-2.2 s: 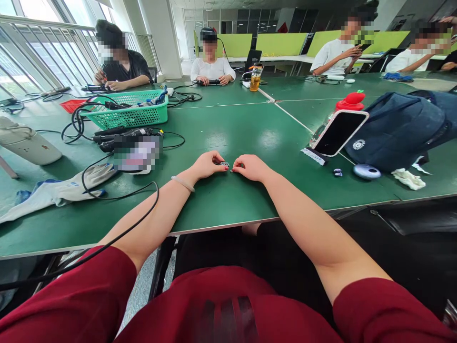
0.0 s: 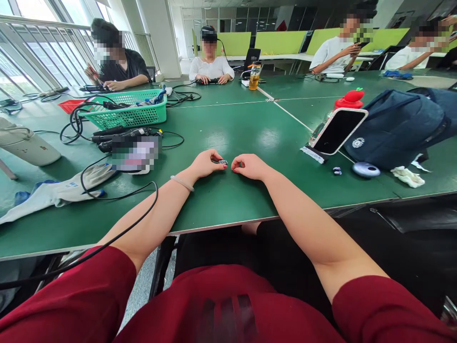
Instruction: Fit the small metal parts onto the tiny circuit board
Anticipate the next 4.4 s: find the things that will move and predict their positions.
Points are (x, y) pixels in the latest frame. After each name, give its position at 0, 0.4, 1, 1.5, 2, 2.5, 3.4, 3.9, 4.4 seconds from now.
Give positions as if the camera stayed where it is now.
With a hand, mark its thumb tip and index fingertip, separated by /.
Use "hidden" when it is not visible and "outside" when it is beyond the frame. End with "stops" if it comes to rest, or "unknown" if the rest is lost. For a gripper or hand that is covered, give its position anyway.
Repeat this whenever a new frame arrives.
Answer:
left hand: (227, 169)/(220, 161) (228, 170)/(220, 162) (229, 171)/(222, 163) (229, 166)/(223, 159) (229, 166)/(231, 160) (172, 151)/(177, 146) (178, 149)/(173, 148) (204, 154)/(202, 156) (220, 155)/(218, 159)
right hand: (234, 171)/(232, 171) (236, 163)/(236, 166) (228, 162)/(227, 165) (226, 163)/(227, 162) (223, 167)/(230, 168) (225, 164)/(232, 170) (226, 165)/(233, 171) (225, 169)/(233, 174) (226, 169)/(226, 164)

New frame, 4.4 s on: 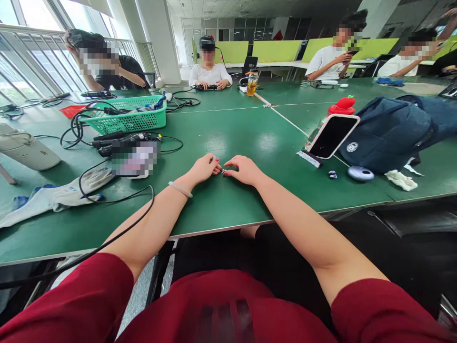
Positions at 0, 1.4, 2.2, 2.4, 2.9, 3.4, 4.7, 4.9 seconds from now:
left hand: (218, 159)/(216, 163) (220, 169)/(225, 159) (224, 171)/(230, 161) (225, 171)/(230, 161) (225, 171)/(229, 162) (225, 172)/(228, 162) (224, 173)/(221, 166) (226, 175)/(222, 168)
right hand: (224, 173)/(224, 168) (228, 163)/(227, 166) (226, 162)/(229, 169) (226, 162)/(229, 169) (226, 163)/(230, 170) stops

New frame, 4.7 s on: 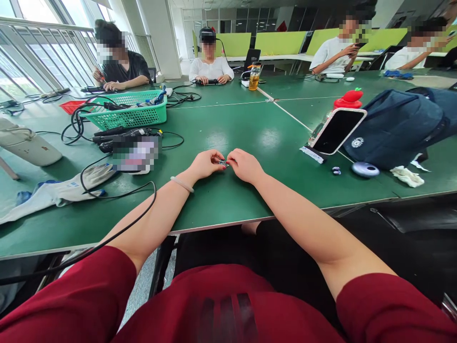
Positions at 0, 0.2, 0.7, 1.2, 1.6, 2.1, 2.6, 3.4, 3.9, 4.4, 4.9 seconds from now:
left hand: (225, 169)/(223, 161) (227, 171)/(223, 163) (224, 168)/(219, 161) (221, 167)/(217, 160) (222, 167)/(217, 160) (221, 166)/(216, 160) (228, 171)/(221, 162) (228, 172)/(222, 164) (220, 166)/(213, 159) (222, 166)/(214, 160) (224, 167)/(216, 161)
right hand: (228, 160)/(227, 163) (226, 162)/(225, 165) (230, 161)/(227, 162) (228, 165)/(230, 167) (229, 165)/(230, 168) (226, 173)/(228, 174) (228, 161)/(226, 164) (226, 163)/(227, 164) (223, 170)/(222, 169) (226, 166)/(225, 169) (228, 165)/(224, 163)

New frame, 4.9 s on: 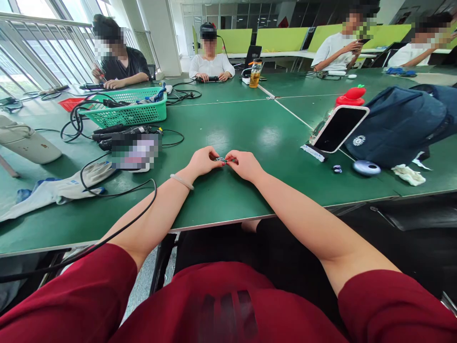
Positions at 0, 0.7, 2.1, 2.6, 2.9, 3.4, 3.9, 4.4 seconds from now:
right hand: (229, 163)/(224, 161) (228, 162)/(224, 161) (227, 165)/(229, 168) (229, 165)/(230, 170) (225, 165)/(228, 169) (230, 167)/(228, 170) (232, 164)/(231, 166) (232, 158)/(230, 161)

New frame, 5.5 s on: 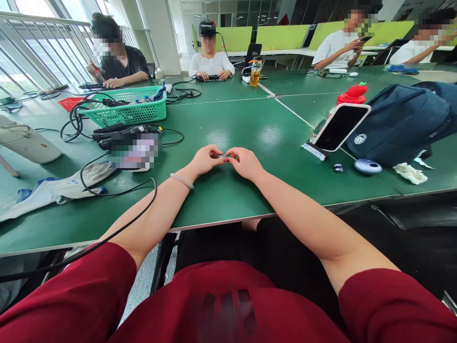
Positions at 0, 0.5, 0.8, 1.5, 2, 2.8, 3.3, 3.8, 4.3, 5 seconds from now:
left hand: (227, 161)/(219, 156) (229, 162)/(227, 157) (223, 160)/(225, 156) (178, 153)/(179, 152) (174, 152)/(177, 149) (191, 151)/(191, 150) (218, 153)/(221, 157) (221, 153)/(223, 159) (217, 153)/(222, 157) (220, 152)/(225, 155)
right hand: (228, 159)/(225, 158) (224, 163)/(228, 163) (224, 161)/(229, 163) (228, 160)/(230, 164) (228, 161)/(230, 165) (229, 163)/(229, 166) (228, 163)/(229, 165) (229, 159)/(229, 163) (226, 166)/(224, 167) (229, 160)/(228, 163)

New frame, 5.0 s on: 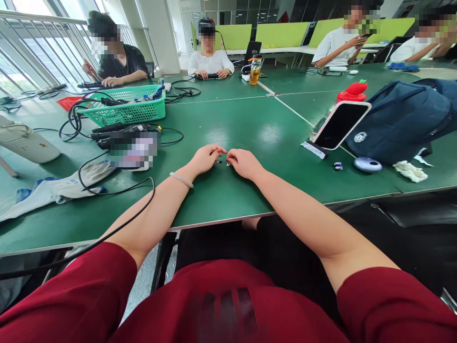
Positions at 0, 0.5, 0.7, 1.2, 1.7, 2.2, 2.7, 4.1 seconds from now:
left hand: (220, 150)/(225, 154) (221, 157)/(225, 154) (221, 158)/(225, 154) (220, 158)/(225, 155) (222, 159)/(223, 155) (217, 156)/(222, 151) (226, 161)/(226, 153) (227, 161)/(226, 154)

